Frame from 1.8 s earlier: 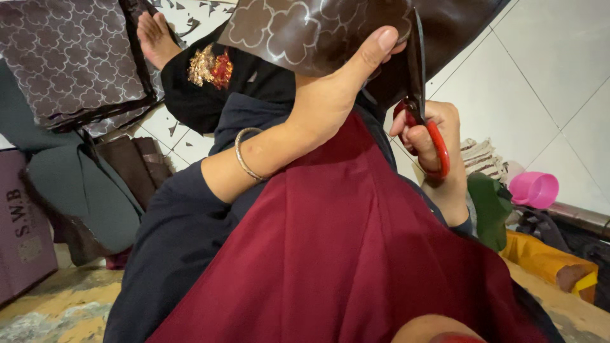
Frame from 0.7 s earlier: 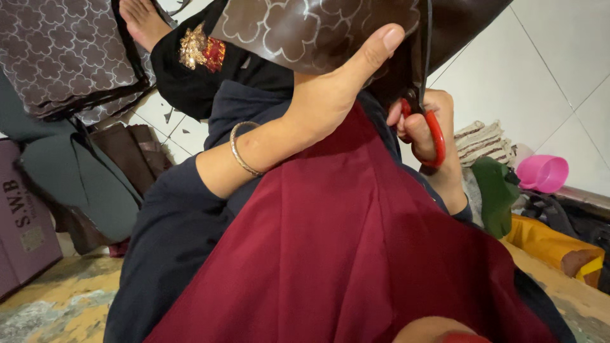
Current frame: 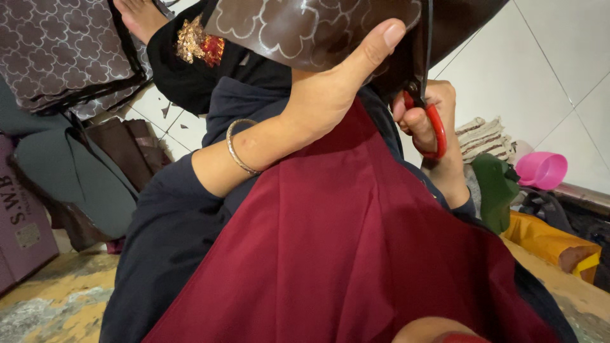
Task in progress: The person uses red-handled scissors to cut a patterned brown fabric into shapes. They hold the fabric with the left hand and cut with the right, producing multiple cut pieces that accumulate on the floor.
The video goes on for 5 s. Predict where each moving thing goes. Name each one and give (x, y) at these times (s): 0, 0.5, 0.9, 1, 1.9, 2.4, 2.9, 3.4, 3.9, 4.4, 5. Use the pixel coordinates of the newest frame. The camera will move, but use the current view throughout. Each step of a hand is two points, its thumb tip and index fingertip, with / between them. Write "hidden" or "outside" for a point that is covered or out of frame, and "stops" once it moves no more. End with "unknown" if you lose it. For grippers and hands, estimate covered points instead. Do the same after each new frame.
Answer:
red-handled scissors: (419, 95) (425, 87) (430, 84) (430, 85) (439, 78) (448, 78) (453, 76) (449, 80) (448, 77) (406, 65) (375, 69)
brown flower-patterned fabric sheet: (357, 27) (360, 26) (362, 25) (361, 27) (373, 21) (387, 21) (401, 24) (406, 24) (406, 20) outside outside
left hand: (389, 38)/(388, 36) (394, 38)/(388, 49) (396, 37)/(385, 55) (393, 39)/(385, 55) (392, 44)/(385, 34) (390, 48)/(386, 20) (384, 44)/(379, 27) (385, 48)/(378, 19) (367, 42)/(355, 20) outside outside
right hand: (416, 118)/(401, 123) (422, 117)/(412, 101) (424, 117)/(414, 104) (429, 111)/(413, 108) (448, 112)/(424, 99) (453, 113)/(440, 103) (464, 115)/(447, 106) (464, 117)/(428, 37) (461, 112)/(425, 66) (408, 81)/(393, 102) (357, 88)/(366, 96)

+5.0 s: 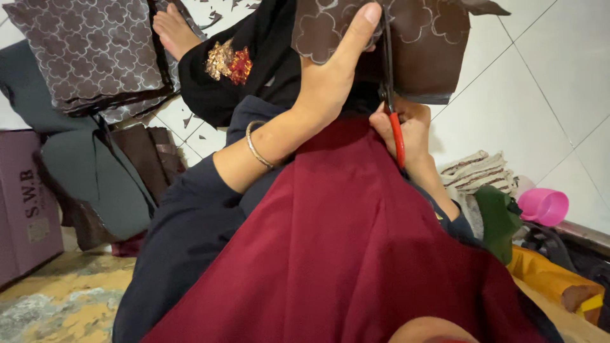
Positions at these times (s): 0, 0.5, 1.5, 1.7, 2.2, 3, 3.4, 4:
red-handled scissors: (389, 98) (396, 108) (409, 113) (408, 111) (408, 108) (409, 106) (415, 107) (424, 107)
brown flower-patterned fabric sheet: (386, 38) (382, 49) (388, 50) (388, 48) (386, 46) (390, 53) (392, 46) (395, 50)
left hand: (369, 16)/(372, 17) (376, 31)/(381, 34) (384, 43)/(387, 36) (383, 44)/(385, 38) (383, 37)/(386, 32) (386, 46)/(386, 49) (389, 48)/(392, 38) (392, 53)/(394, 43)
right hand: (371, 114)/(378, 121) (391, 131)/(380, 131) (399, 132)/(393, 126) (399, 132)/(392, 120) (400, 127)/(392, 117) (404, 120)/(398, 129) (411, 122)/(406, 137) (420, 134)/(407, 91)

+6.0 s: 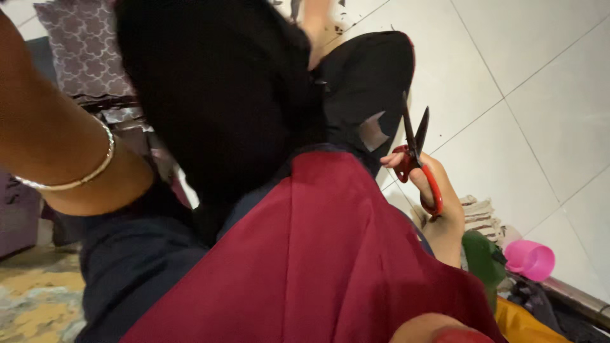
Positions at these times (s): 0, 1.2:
red-handled scissors: (414, 155) outside
left hand: (16, 29)/(21, 32) outside
right hand: (419, 175)/(395, 167) outside

